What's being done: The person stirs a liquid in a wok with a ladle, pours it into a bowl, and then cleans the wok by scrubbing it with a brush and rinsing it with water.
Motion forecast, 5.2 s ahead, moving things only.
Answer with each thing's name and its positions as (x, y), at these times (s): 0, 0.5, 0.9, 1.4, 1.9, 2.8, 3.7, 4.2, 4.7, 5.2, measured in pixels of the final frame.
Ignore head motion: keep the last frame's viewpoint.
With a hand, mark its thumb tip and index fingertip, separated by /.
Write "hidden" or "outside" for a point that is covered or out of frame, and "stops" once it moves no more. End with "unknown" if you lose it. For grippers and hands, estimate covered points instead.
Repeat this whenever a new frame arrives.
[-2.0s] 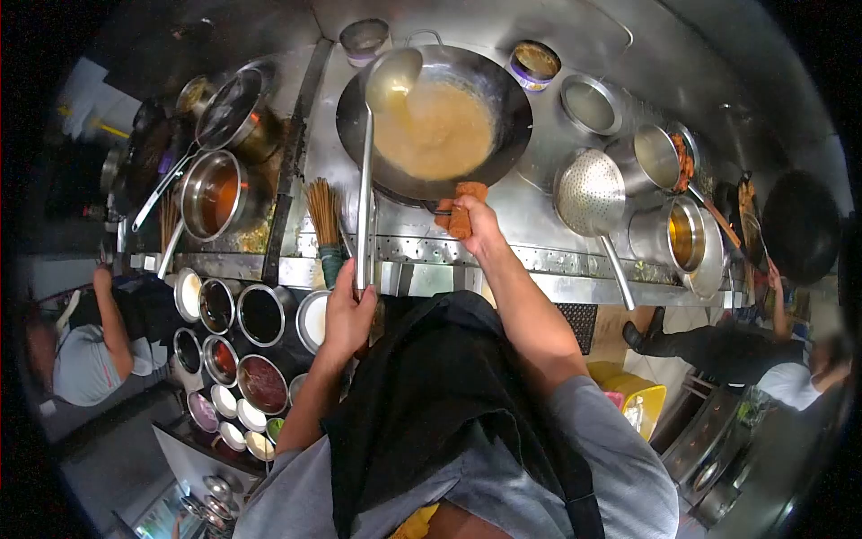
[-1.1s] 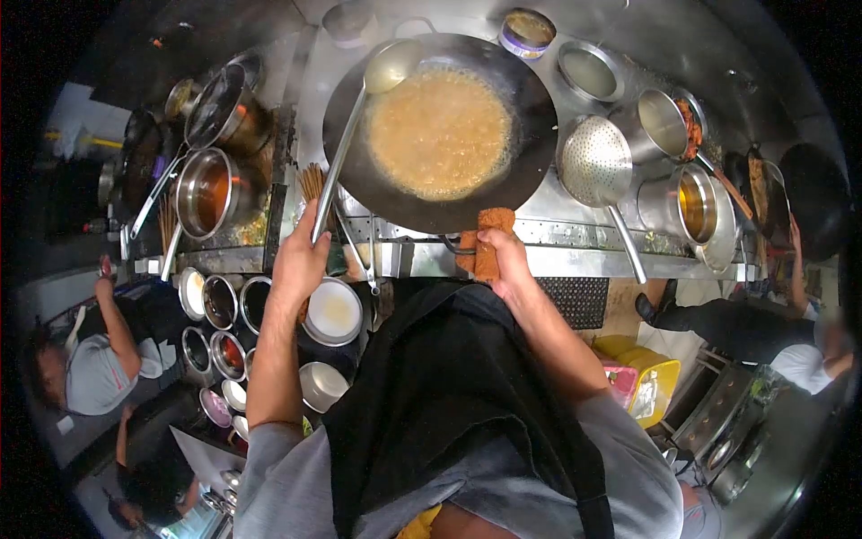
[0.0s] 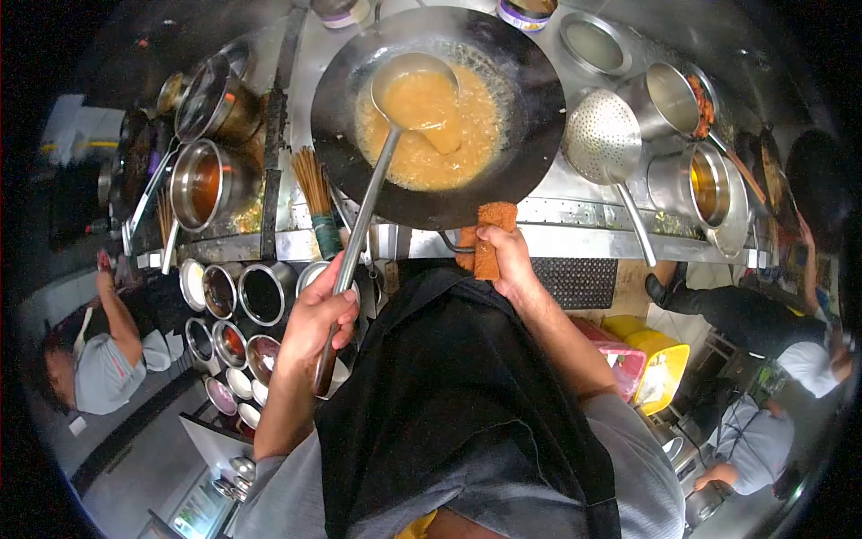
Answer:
black wok: (438, 119) (438, 117) (438, 117) (438, 117) (438, 117) (437, 114) (422, 67) stops
long steel ladle with wooden grip: (376, 186) (366, 181) (358, 177) (356, 174) (358, 175) (344, 146) (443, 49) (634, 73) (604, 81) (497, 212)
folded orange cloth: (490, 239) (490, 239) (491, 239) (491, 239) (490, 239) (488, 229) (464, 167) (652, 309) (647, 290) (502, 294)
left hand: (353, 294)/(350, 251) (347, 305)/(339, 254) (343, 305)/(331, 253) (341, 308)/(328, 253) (341, 308)/(326, 256) (339, 260)/(319, 217) (453, 195)/(432, 154) (629, 80)/(627, 80) (593, 159)/(573, 126) (464, 343)/(449, 310)
right hand: (482, 233)/(477, 217) (482, 231)/(477, 218) (482, 231)/(478, 218) (482, 232)/(476, 217) (482, 232)/(477, 219) (481, 222)/(477, 210) (458, 151)/(453, 149) (657, 299)/(651, 293) (649, 282)/(642, 275) (493, 292)/(493, 272)

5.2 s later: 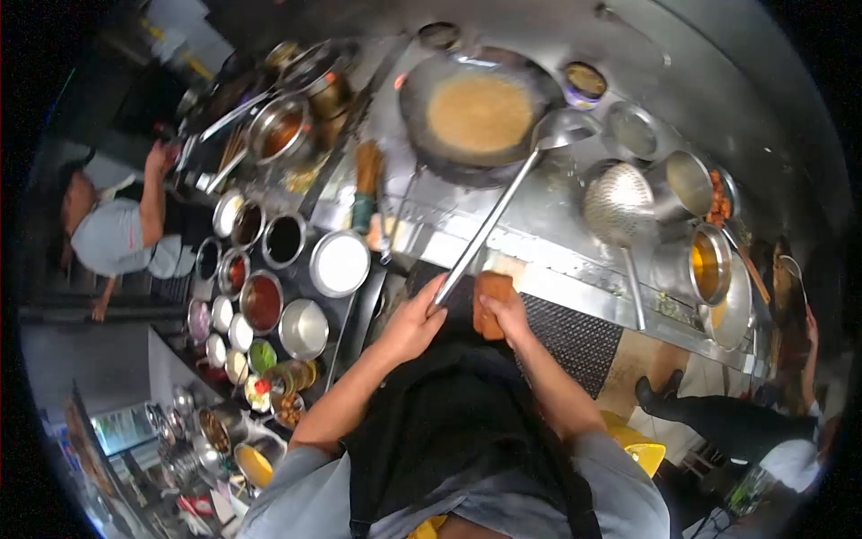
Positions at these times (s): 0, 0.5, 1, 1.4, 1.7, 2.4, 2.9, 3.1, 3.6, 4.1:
long steel ladle with wooden grip: (504, 202) (308, 327) (318, 335) (309, 327) (311, 327) (300, 331) (297, 332) (299, 334) (296, 334) (304, 254)
folded orange cloth: (492, 303) (373, 291) (370, 285) (369, 285) (368, 287) (368, 287) (383, 297) (392, 301) (430, 321) (484, 313)
left hand: (443, 311)/(441, 273) (317, 418)/(301, 388) (327, 421)/(311, 389) (317, 416)/(303, 383) (319, 409)/(303, 379) (303, 407)/(294, 376) (297, 408)/(290, 377) (300, 406)/(292, 375) (296, 402)/(291, 373) (275, 365)/(276, 318)
right hand: (484, 297)/(490, 283) (359, 284)/(368, 276) (360, 282)/(371, 277) (360, 284)/(369, 274) (358, 283)/(367, 273) (357, 284)/(368, 274) (372, 293)/(383, 284) (381, 296)/(390, 287) (420, 315)/(425, 306) (478, 304)/(480, 296)

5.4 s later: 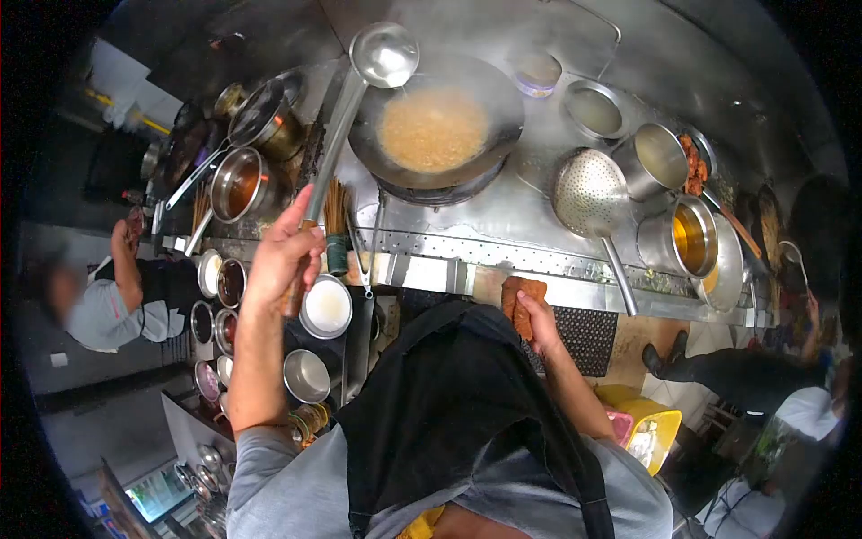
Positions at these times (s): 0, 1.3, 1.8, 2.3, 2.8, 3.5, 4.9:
long steel ladle with wooden grip: (335, 141) (364, 154) (370, 160) (365, 140) (367, 138) (358, 155) (389, 178)
folded orange cloth: (521, 303) (531, 306) (441, 200) (440, 200) (458, 238) (510, 295) (518, 306)
left hand: (319, 234)/(314, 191) (358, 222)/(349, 190) (357, 230)/(352, 198) (344, 216)/(341, 182) (345, 196)/(345, 164) (343, 226)/(343, 193) (364, 225)/(371, 207)
right hand: (522, 293)/(516, 290) (539, 289)/(529, 289) (435, 181)/(430, 190) (436, 191)/(433, 190) (457, 221)/(454, 223) (517, 278)/(505, 280) (522, 292)/(511, 293)

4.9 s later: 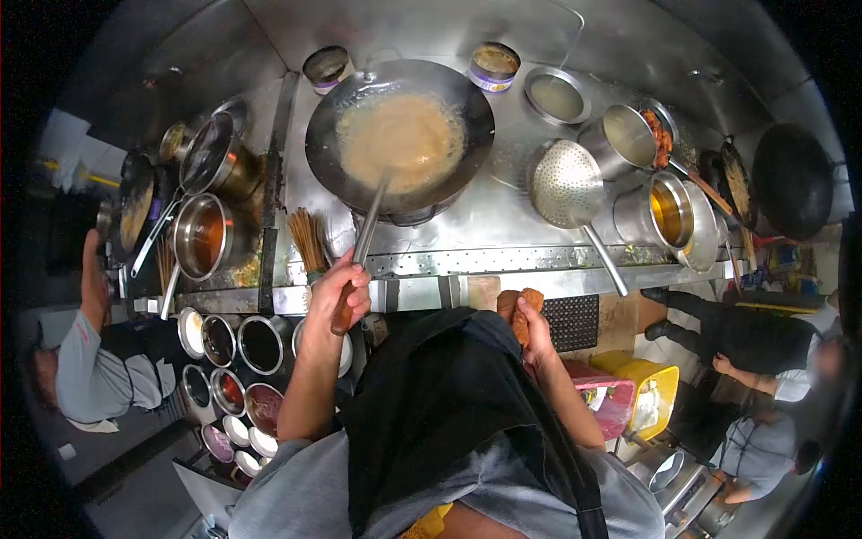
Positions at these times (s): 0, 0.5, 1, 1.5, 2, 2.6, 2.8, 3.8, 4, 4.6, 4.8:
long steel ladle with wooden grip: (373, 212) (328, 186) (366, 221) (362, 207) (365, 172) (335, 189) (329, 172) (337, 199) (330, 189) (380, 218) (367, 214)
left hand: (357, 268)/(359, 245) (334, 271)/(317, 233) (363, 296)/(350, 261) (358, 278)/(348, 246) (344, 232)/(344, 201) (339, 278)/(324, 238) (331, 258)/(315, 219) (344, 290)/(329, 249) (336, 278)/(319, 240) (365, 276)/(362, 271) (371, 289)/(367, 254)

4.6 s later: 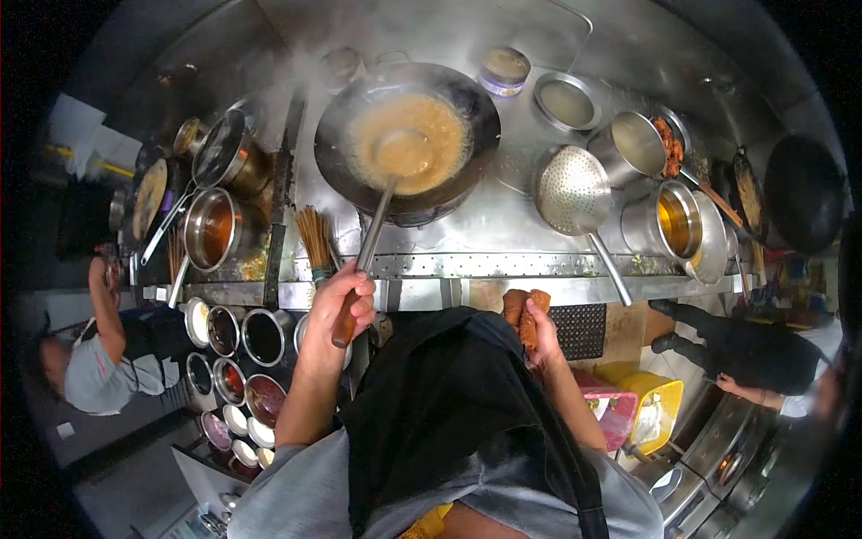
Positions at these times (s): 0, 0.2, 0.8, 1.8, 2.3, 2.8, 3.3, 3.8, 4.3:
long steel ladle with wooden grip: (379, 218) (366, 213) (336, 190) (366, 210) (319, 176) (339, 178) (362, 205) (334, 185) (372, 219)
folded orange cloth: (524, 315) (526, 314) (520, 311) (523, 316) (522, 312) (531, 317) (525, 308) (485, 275) (426, 220)
left hand: (361, 274)/(359, 269) (366, 287)/(366, 252) (334, 258)/(325, 226) (361, 264)/(368, 246) (324, 288)/(305, 245) (334, 236)/(325, 208) (365, 264)/(364, 236) (334, 242)/(320, 211) (363, 254)/(370, 242)
right hand: (531, 301)/(515, 303) (533, 299)/(517, 300) (527, 297)/(509, 299) (531, 301)/(513, 303) (530, 296)/(513, 298) (539, 301)/(522, 302) (533, 294)/(516, 295) (496, 250)/(474, 257) (418, 203)/(413, 212)

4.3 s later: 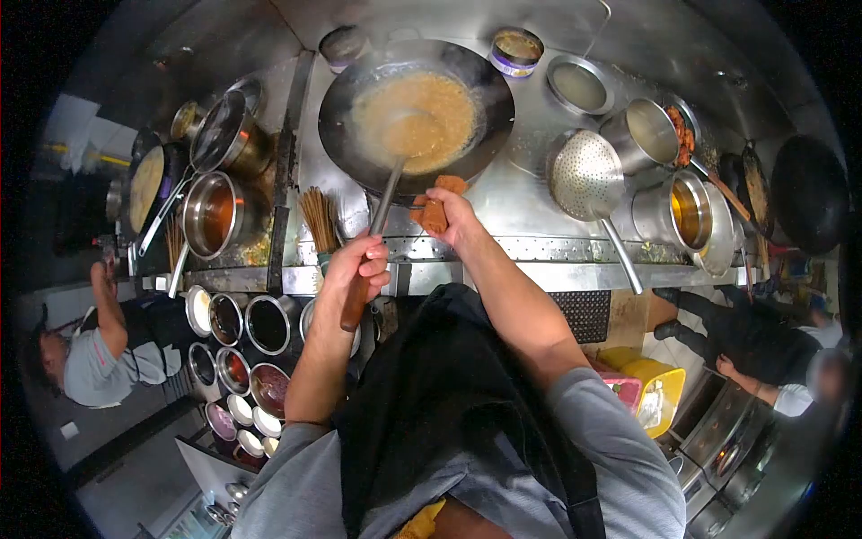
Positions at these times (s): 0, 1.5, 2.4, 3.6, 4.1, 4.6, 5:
long steel ladle with wooden grip: (385, 202) (350, 170) (395, 191) (389, 172) (358, 164) (379, 134) (351, 156)
left hand: (375, 239)/(383, 226) (359, 239)/(346, 202) (380, 224)/(392, 210) (376, 201)/(384, 193) (358, 226)/(352, 196) (360, 182)/(356, 151) (321, 228)/(321, 195)
right hand: (431, 185)/(425, 193) (436, 194)/(433, 189) (443, 187)/(436, 191) (438, 193)/(436, 190) (440, 193)/(435, 189) stops

